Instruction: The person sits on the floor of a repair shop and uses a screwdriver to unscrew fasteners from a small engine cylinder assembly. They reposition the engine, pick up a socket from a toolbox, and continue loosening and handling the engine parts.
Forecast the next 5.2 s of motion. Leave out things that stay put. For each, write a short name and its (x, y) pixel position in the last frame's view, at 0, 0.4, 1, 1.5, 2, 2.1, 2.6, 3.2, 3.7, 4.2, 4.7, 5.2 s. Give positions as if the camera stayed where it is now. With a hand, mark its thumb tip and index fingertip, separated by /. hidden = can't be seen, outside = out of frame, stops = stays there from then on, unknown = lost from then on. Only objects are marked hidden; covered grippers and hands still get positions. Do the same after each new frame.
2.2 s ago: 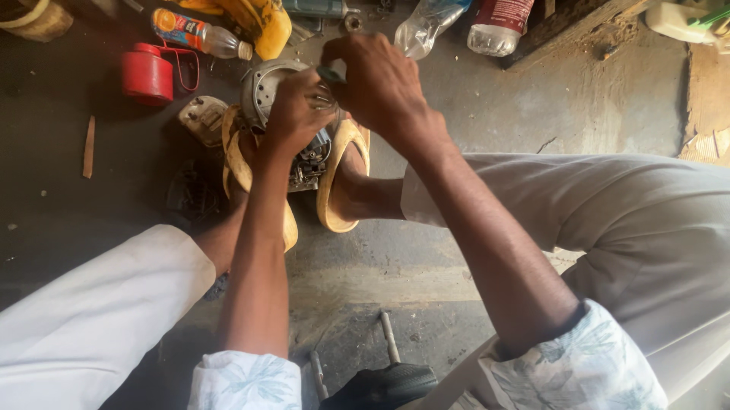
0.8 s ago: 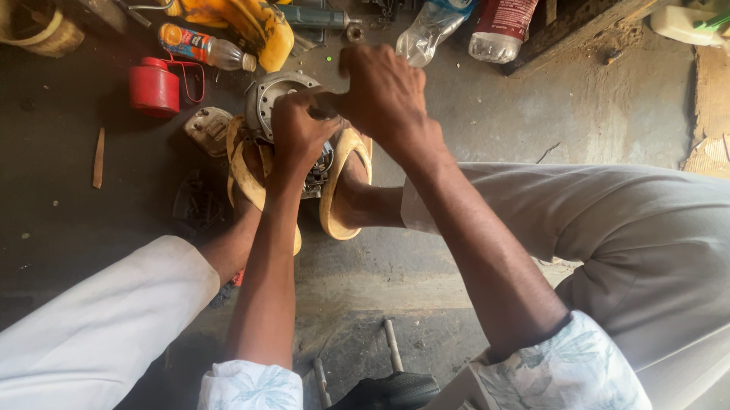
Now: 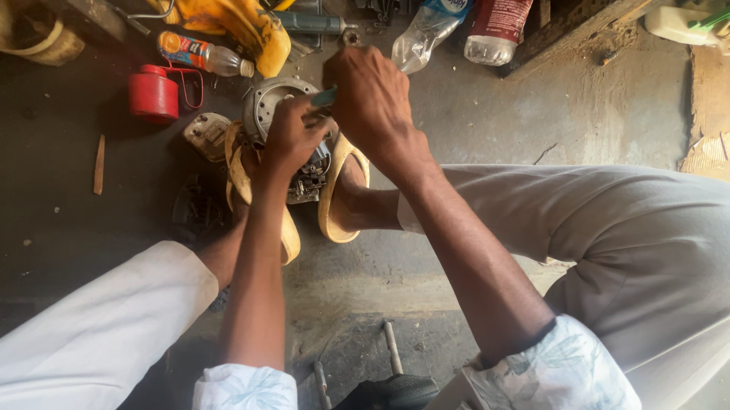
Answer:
teal T-handle screwdriver: (323, 100) (324, 102) (323, 108) (325, 95) (344, 99) (334, 88) (300, 62) (262, 17) outside (26, 21) (71, 32) (229, 69)
left hand: (331, 121)/(335, 103) (327, 119)/(335, 103) (326, 121)/(324, 114) (334, 122)/(327, 111) (339, 122)/(333, 110) (336, 118)/(330, 107) (327, 105)/(321, 101) (273, 22)/(274, 25) outside outside (79, 22)/(65, 18) (315, 88)/(286, 50)
right hand: (346, 79)/(335, 78) (335, 68)/(348, 57) (335, 60)/(327, 66) (329, 86)/(317, 89) (375, 53)/(363, 47) (390, 61)/(377, 57) (333, 136)/(336, 123) (294, 100)/(279, 102) (269, 128)/(249, 112) (219, 206)/(213, 205) (163, 50)/(148, 45) outside

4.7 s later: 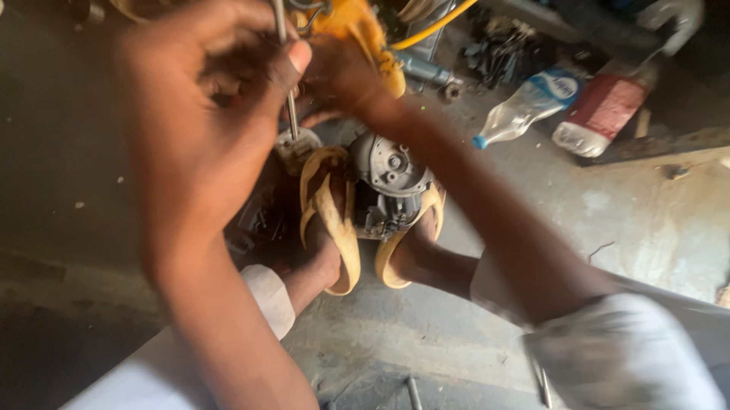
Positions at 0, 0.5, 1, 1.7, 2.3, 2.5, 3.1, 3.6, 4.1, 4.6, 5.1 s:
teal T-handle screwdriver: (284, 57) (404, 125) (490, 174) (578, 104) (549, 129) (546, 128) (566, 99) (555, 92) (564, 86) (574, 74) (587, 71)
round metal engine cover: (394, 163) (394, 163) (399, 159) (505, 195) (550, 192) (570, 207) stops
left hand: (297, 51)/(284, 43) (436, 143)/(420, 101) (394, 190)/(398, 119) (462, 169)/(467, 175) (489, 184)/(483, 167) (487, 189)/(485, 177) (426, 173)/(443, 159) (353, 158)/(407, 148) (372, 157)/(392, 148) (372, 160)/(388, 152) (373, 161)/(381, 159)
right hand: (302, 67)/(282, 55) outside/(519, 1) (526, 184)/(518, 181) (593, 137)/(566, 120) (569, 162)/(536, 146) (569, 161)/(534, 143) (558, 130)/(539, 115) (566, 117)/(539, 110) (571, 116)/(546, 106) (572, 110)/(554, 95) (572, 110)/(560, 88)

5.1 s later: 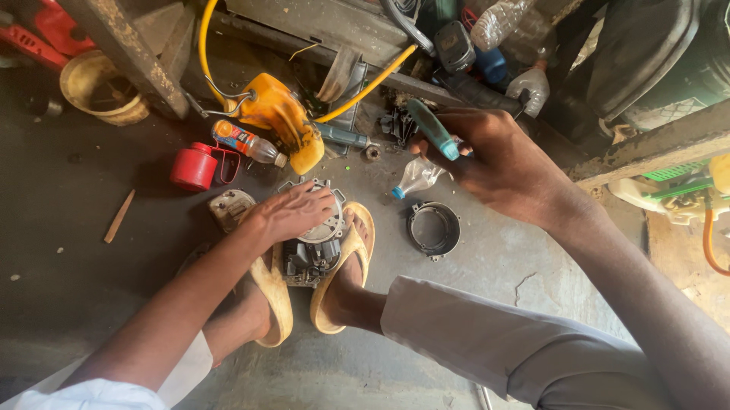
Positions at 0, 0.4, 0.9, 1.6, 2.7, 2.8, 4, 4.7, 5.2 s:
teal T-handle screwdriver: (432, 131) (430, 135) (427, 150) (403, 227) (402, 225) (401, 226) (393, 208) (403, 155) (393, 37)
left hand: (314, 215)/(321, 213) (306, 210)/(326, 207) (306, 215)/(322, 209) (341, 237)/(338, 192) (343, 202)/(309, 180) (342, 198)/(308, 178) (303, 189)/(296, 217) (345, 194)/(330, 174) (329, 78)/(320, 78)
right hand: (429, 159)/(418, 144) (427, 159)/(418, 149) (419, 166)/(415, 151) (416, 238)/(394, 219) (414, 238)/(396, 216) (414, 238)/(396, 217) (404, 222)/(391, 206) (402, 172)/(399, 151) (516, 44)/(518, 27)

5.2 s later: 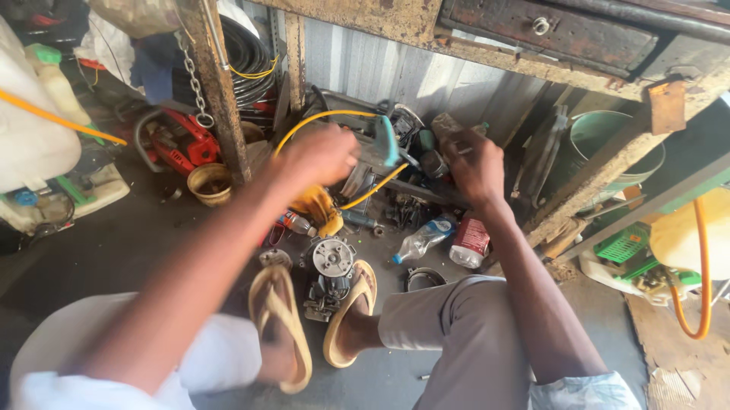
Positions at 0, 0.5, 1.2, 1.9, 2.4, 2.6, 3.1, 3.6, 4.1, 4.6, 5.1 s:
teal T-handle screwdriver: (382, 143) (287, 183) (290, 187) (295, 212) (292, 223) (292, 229) (284, 249) (286, 262) (296, 250) (297, 237) (297, 240)
black metal plate: (405, 125) (405, 125) (405, 125) (405, 125) (417, 135) (446, 141) hidden hidden hidden hidden hidden
flat metal file: hidden hidden hidden (363, 136) (363, 136) (363, 136) (363, 136) (363, 136) (356, 155) (355, 135) (328, 149)
left hand: (347, 163)/(343, 164) (262, 205)/(268, 194) (279, 189)/(280, 185) (287, 212)/(284, 210) (283, 221)/(278, 224) (281, 225)/(276, 228) (271, 244)/(270, 248) (276, 254)/(273, 257) (284, 248)/(280, 246) (287, 235)/(283, 235) (286, 237)/(283, 238)
right hand: (447, 146)/(449, 139) (417, 203)/(414, 198) (441, 275)/(432, 267) (422, 148)/(429, 126) (444, 148)/(443, 140) (462, 175)/(463, 167) unknown

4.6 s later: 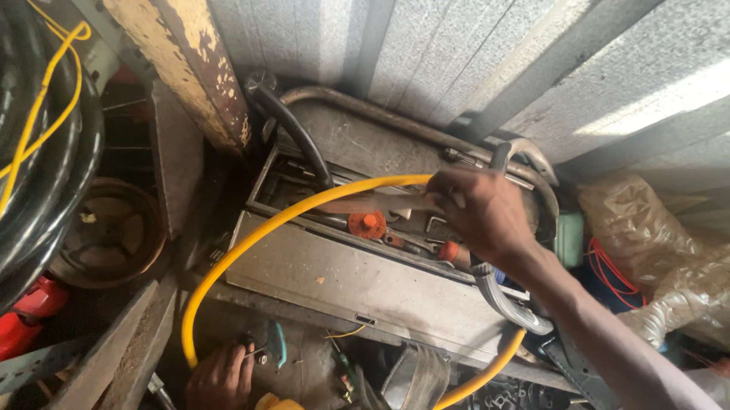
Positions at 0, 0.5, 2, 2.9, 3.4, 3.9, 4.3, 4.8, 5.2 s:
teal T-handle screwdriver: (269, 346) (270, 349) (277, 344) (270, 341) (271, 343) (260, 331) (250, 310) (247, 297) (254, 298)
steel socket: hidden hidden hidden hidden (365, 194) (492, 340) outside outside outside
flat metal file: (379, 205) (316, 217) hidden hidden hidden hidden hidden hidden hidden
left hand: (250, 349)/(244, 348) (251, 349)/(245, 351) (260, 348)/(254, 349) (255, 346)/(250, 346) (255, 343)/(250, 349) (241, 331)/(228, 347) (224, 326)/(219, 332) (221, 317)/(216, 321) (230, 316)/(225, 318)
right hand: (436, 197)/(431, 197) (398, 238)/(384, 232) (358, 190)/(322, 164) (370, 191)/(362, 176) (382, 175)/(381, 166) (519, 313)/(496, 311) outside outside outside

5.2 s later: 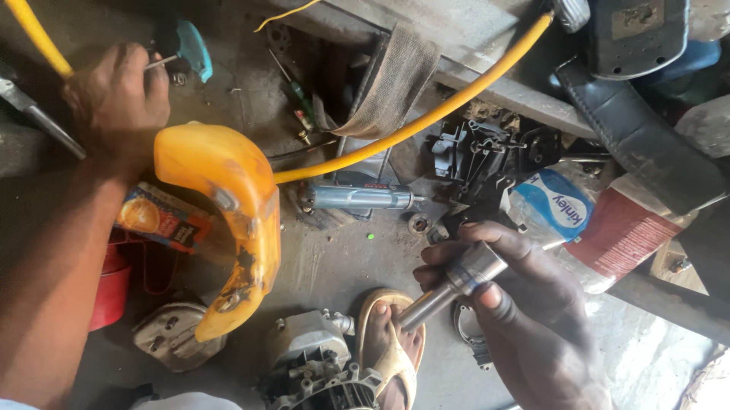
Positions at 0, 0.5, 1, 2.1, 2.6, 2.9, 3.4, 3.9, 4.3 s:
steel socket: (454, 285) (443, 306) (451, 302) (466, 303) (457, 305) (462, 323) (460, 333) (406, 240) (425, 201)
left hand: (149, 74)/(145, 80) (149, 75)/(149, 82) (148, 71)/(149, 74) (139, 82)/(133, 83) (143, 79)/(136, 81) (144, 77)/(140, 74) (155, 69)/(148, 81) (160, 73)/(154, 78) (164, 77)/(158, 79)
right hand: (486, 294)/(466, 236) (472, 316)/(455, 252) (431, 338)/(451, 279) (442, 306)/(469, 288) (444, 312)/(478, 297) (447, 310)/(481, 295) (443, 306)/(475, 292) (396, 249)/(409, 229) (425, 193)/(400, 188)

